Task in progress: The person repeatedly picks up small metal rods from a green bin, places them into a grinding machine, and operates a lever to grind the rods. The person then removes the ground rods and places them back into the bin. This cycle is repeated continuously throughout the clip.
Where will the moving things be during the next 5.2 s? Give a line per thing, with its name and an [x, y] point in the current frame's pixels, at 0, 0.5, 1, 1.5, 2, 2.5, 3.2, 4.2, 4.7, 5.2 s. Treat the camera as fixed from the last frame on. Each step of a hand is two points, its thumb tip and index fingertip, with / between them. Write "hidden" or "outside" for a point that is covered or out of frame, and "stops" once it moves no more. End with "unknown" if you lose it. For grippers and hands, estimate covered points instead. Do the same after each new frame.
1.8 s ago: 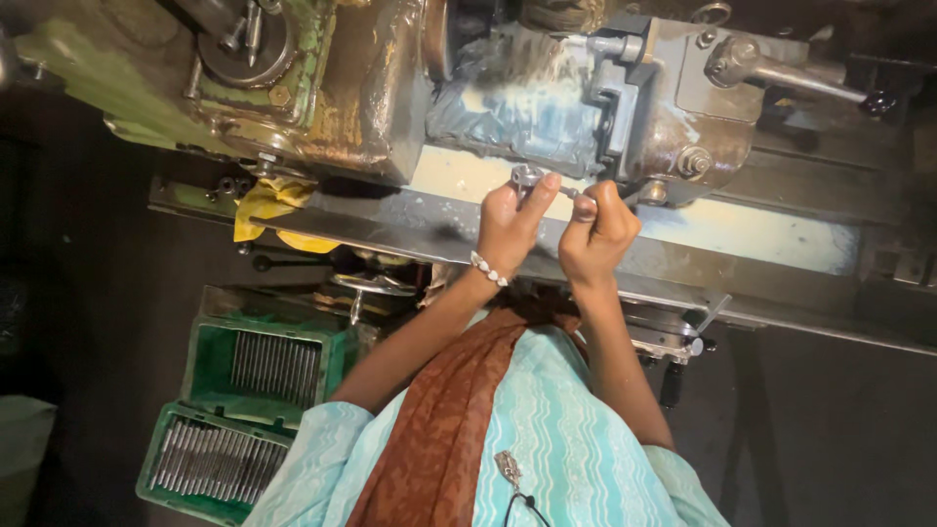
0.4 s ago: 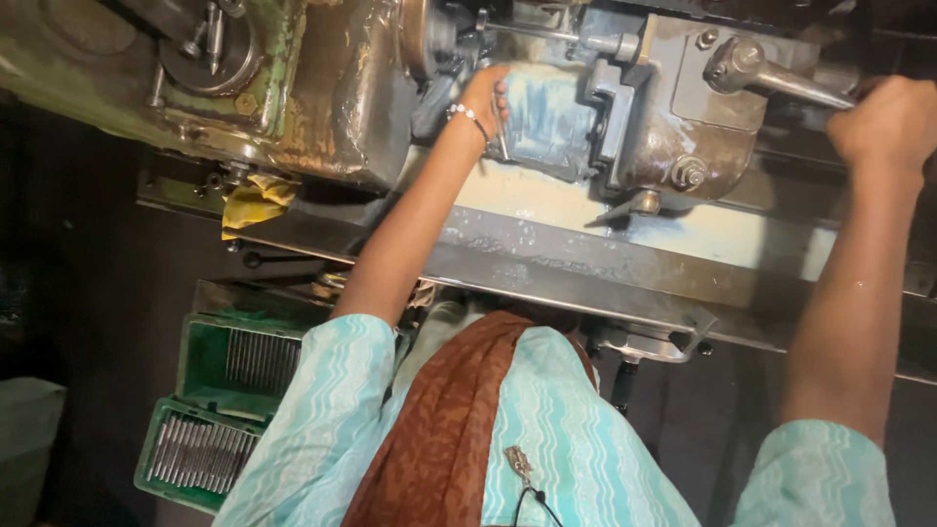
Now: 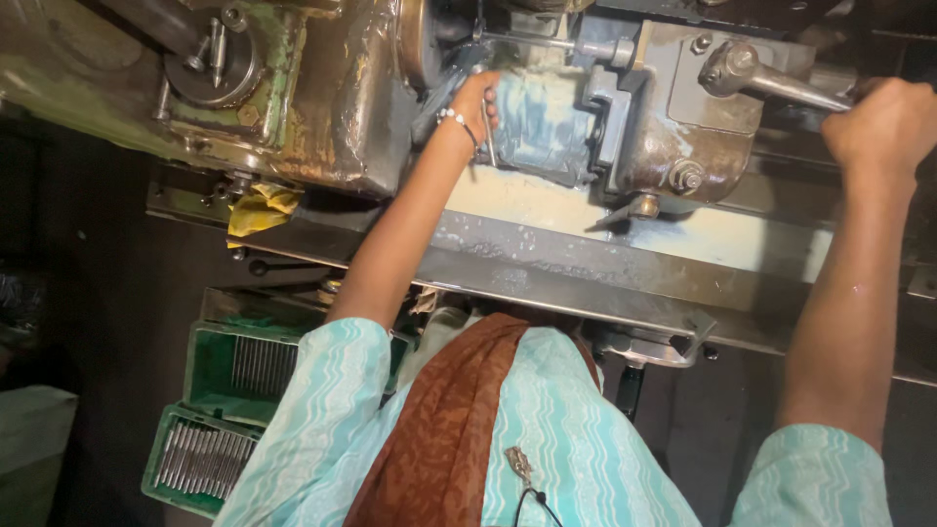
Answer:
machine lever with black knob: [795, 88] [803, 83] [797, 102] [791, 124] [790, 127] [806, 128] [813, 131] hidden hidden hidden
steel rod: [488, 132] [493, 125] [517, 129] [540, 82] hidden hidden [538, 56] hidden hidden hidden
steel rod: [527, 40] [527, 40] [527, 40] [542, 68] [539, 79] [545, 58] [519, 122] [334, 352] [279, 356] [323, 360]
metal clamp collar with screw stem: hidden hidden hidden hidden [480, 80] [484, 68] [490, 50] hidden hidden hidden
metal clamp collar with screw stem: [479, 32] [479, 32] [479, 32] [477, 46] [476, 60] [475, 72] [479, 83] [328, 355] [322, 378] [294, 315]
left hand: [496, 72]/[488, 82] [510, 72]/[506, 84] [519, 78]/[518, 79] [528, 29]/[534, 30] [507, 55]/[511, 47] [506, 45]/[515, 40] [506, 71]/[508, 73] [387, 321]/[381, 327] [389, 345]/[376, 351] [361, 284]/[386, 297]
right hand: [853, 127]/[857, 107] [855, 125]/[861, 107] [848, 138]/[877, 139] [832, 176]/[845, 175] [840, 163]/[862, 167] [842, 158]/[876, 167] [920, 268]/outside [447, 315]/[441, 331] [415, 337]/[412, 346] [369, 304]/[378, 295]

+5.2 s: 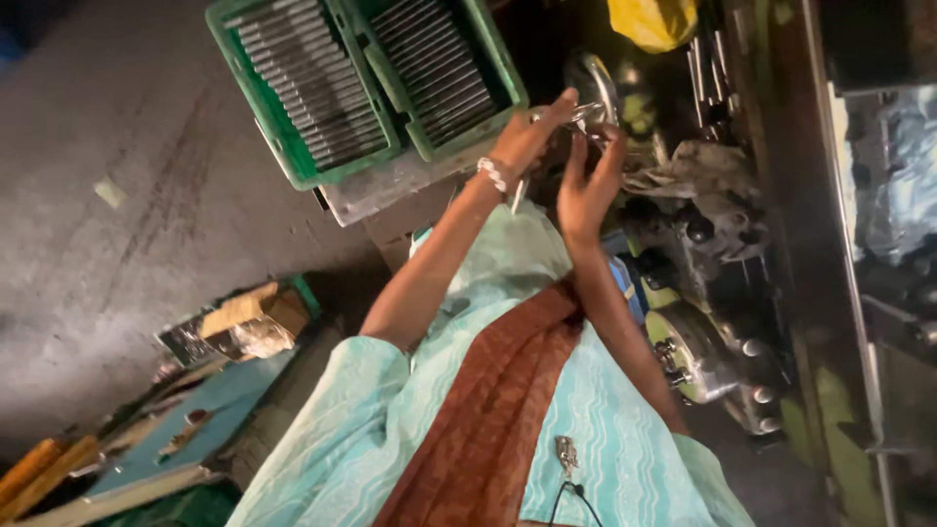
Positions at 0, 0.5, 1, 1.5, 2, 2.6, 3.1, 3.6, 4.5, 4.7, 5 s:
steel rod: [526, 179] [434, 22] hidden hidden hidden hidden hidden hidden hidden hidden hidden
steel rod: hidden hidden hidden [328, 91] [458, 101] [621, 189] [638, 207] [658, 228] [670, 186] [667, 165] [675, 155]
metal clamp collar with screw stem: [575, 116] [648, 203] [623, 220] [606, 197] [564, 158] [647, 177] [628, 309] [690, 215] [677, 181] [671, 163] [684, 149]
small metal key wrench: hidden hidden hidden hidden hidden hidden hidden [717, 261] [745, 253] [741, 250] [758, 237]
left hand: [567, 100]/[569, 133] [441, 33]/[446, 7] [441, 58]/[436, 30] [349, 94]/[349, 88] [472, 109]/[470, 92] [638, 158]/[640, 177] [621, 319]/[649, 294] [683, 193]/[657, 242] [712, 226]/[688, 206] [690, 215]/[662, 198] [708, 183]/[677, 183]
right hand: [584, 140]/[593, 134] [667, 204]/[678, 205] [643, 228]/[649, 226] [623, 203]/[630, 200] [584, 162]/[591, 155] [665, 207]/[675, 203] [630, 291]/[610, 287] [719, 267]/[736, 268] [716, 249]/[758, 246] [730, 244]/[766, 262] [759, 229]/[758, 256]

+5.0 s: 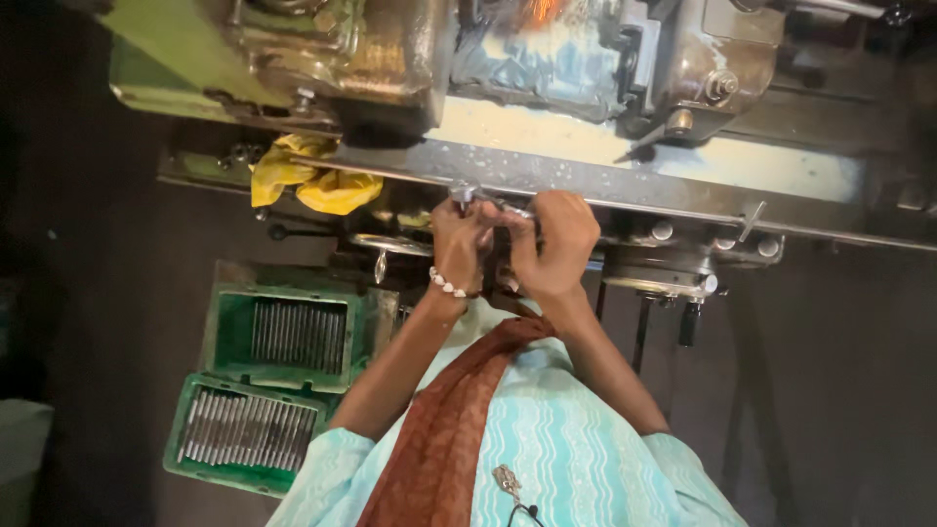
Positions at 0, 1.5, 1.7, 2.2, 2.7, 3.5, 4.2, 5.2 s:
machine lever with black knob: [842, 6] [842, 6] [842, 6] [842, 6] [842, 6] [811, 95] [796, 78] [796, 71]
steel rod: [463, 201] [508, 209] [517, 209] [521, 197] [501, 231] [520, 157] [522, 87] [505, 88]
metal clamp collar with screw stem: [464, 193] [514, 199] [525, 195] [528, 183] [518, 180] [520, 101] hidden hidden
small metal key wrench: [520, 214] [571, 225] [577, 229] [585, 208] [631, 220] hidden hidden hidden
left hand: [494, 201]/[488, 212] [532, 206]/[520, 230] [545, 204]/[527, 224] [549, 192]/[543, 219] [534, 193]/[519, 211] [533, 118]/[533, 104] [531, 29]/[526, 41] [523, 31]/[515, 43]
right hand: [511, 210]/[537, 223] [571, 228]/[568, 229] [577, 221]/[574, 225] [583, 207]/[582, 215] [631, 216]/[618, 225] [814, 132]/[870, 121] [821, 112]/[844, 111] [829, 106]/[837, 93]

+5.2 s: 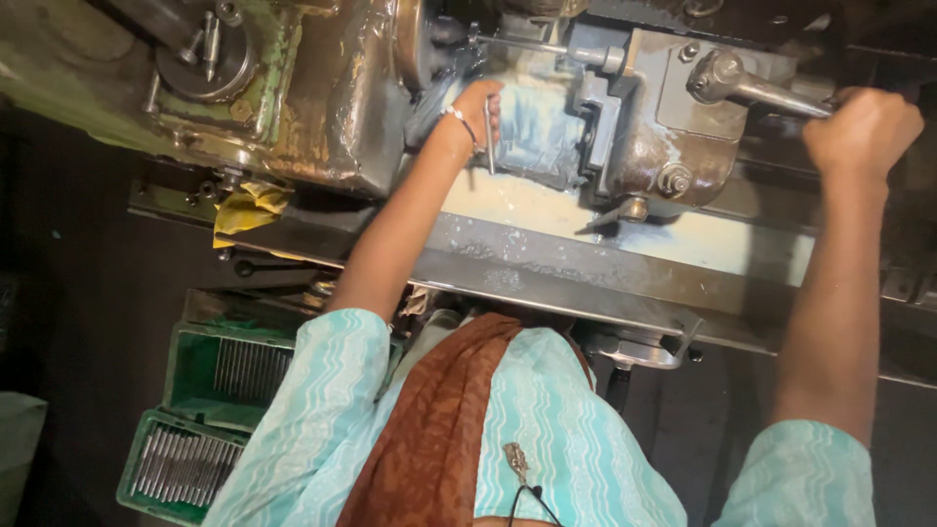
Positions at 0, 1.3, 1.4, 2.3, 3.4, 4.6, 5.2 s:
machine lever with black knob: [779, 97] [762, 113] [769, 116] [779, 123] [796, 93] hidden hidden
steel rod: [524, 45] [519, 100] [523, 108] [525, 66] [490, 135] [448, 311] [415, 309]
steel rod: [489, 135] [519, 123] hidden hidden [525, 75] hidden hidden
metal clamp collar with screw stem: [474, 37] [477, 65] [477, 67] hidden [455, 103] [441, 314] [465, 320]
left hand: [500, 81]/[493, 93] [505, 45]/[507, 52] [504, 52]/[508, 56] [491, 58]/[499, 54] [470, 90]/[478, 93] [474, 295]/[464, 309] [469, 306]/[461, 312]
right hand: [830, 129]/[837, 115] [802, 156]/[824, 157] [807, 152]/[830, 154] [821, 157]/[841, 161] [869, 410]/[891, 408] [496, 300]/[484, 305] [498, 305]/[501, 331]

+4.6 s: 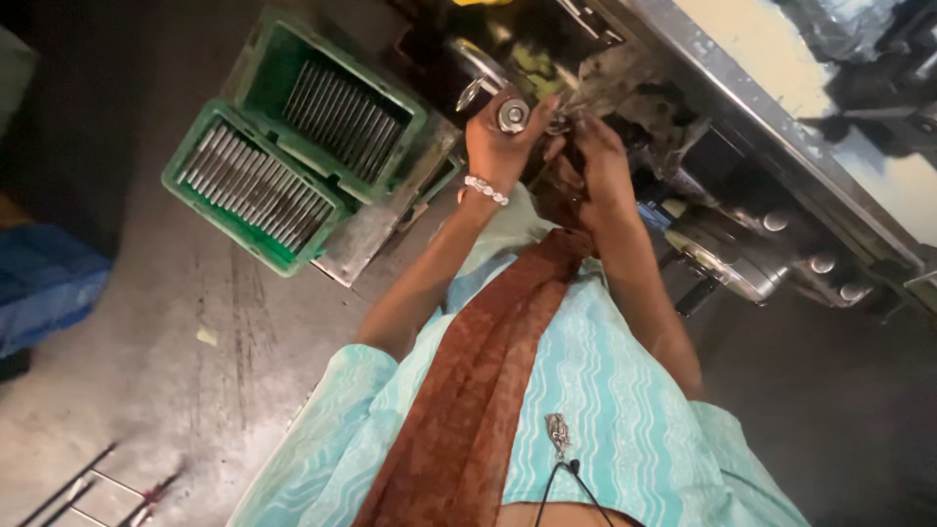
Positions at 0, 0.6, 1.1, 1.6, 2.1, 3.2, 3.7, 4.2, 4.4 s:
steel rod: [512, 114] [473, 96] [480, 174] [339, 24] hidden hidden hidden hidden hidden
steel rod: hidden hidden hidden hidden hidden [512, 103] [558, 142] [566, 150] [569, 153]
metal clamp collar with screw stem: [514, 114] [541, 135] [484, 113] [662, 134] [652, 140] [530, 78] [574, 120] [594, 222] [583, 129]
left hand: [552, 104]/[526, 118] [544, 115]/[529, 121] [469, 90]/[490, 123] [356, 32]/[340, 6] [345, 128]/[327, 96] [519, 85]/[530, 82] [558, 118]/[580, 114] [591, 239]/[605, 209] [586, 140]/[581, 162]
right hand: [580, 120]/[563, 120] [555, 127]/[548, 160] [502, 106]/[505, 93] [668, 161]/[678, 157] [659, 160]/[658, 157] [573, 77]/[581, 64] [607, 153]/[612, 143] [596, 212]/[583, 226] [658, 160]/[651, 169]

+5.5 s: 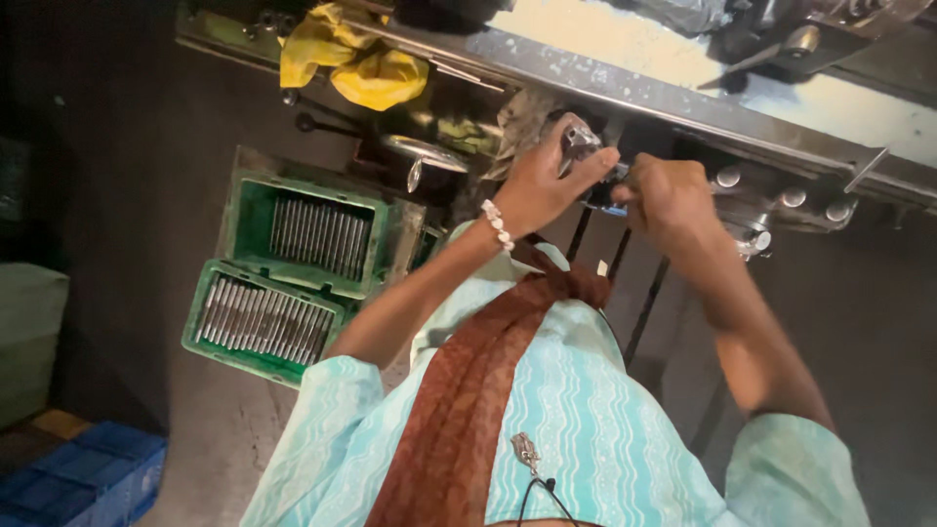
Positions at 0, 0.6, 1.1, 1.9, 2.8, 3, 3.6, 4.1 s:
steel rod: [568, 154] [558, 197] [543, 202] [578, 150] [571, 111] [563, 105] [567, 96] [579, 65]
metal clamp collar with screw stem: [580, 141] [592, 135] [596, 143] [591, 137] [577, 103] [578, 91] [577, 84] [588, 52]
small metal key wrench: [621, 173] [675, 165] [643, 188] [644, 174] [645, 164] [644, 148] [628, 129] [653, 101]
left hand: [605, 156]/[587, 143] [611, 133]/[584, 171] [613, 144]/[582, 179] [638, 162]/[609, 161] [617, 128]/[591, 141] [601, 99]/[574, 143] [598, 76]/[578, 117] [616, 67]/[585, 114]
right hand: [615, 179]/[636, 179] [672, 162]/[690, 155] [642, 196]/[658, 185] [629, 180]/[652, 179] [640, 155]/[647, 181] [637, 144]/[637, 162] [636, 120]/[632, 133] [664, 97]/[656, 112]

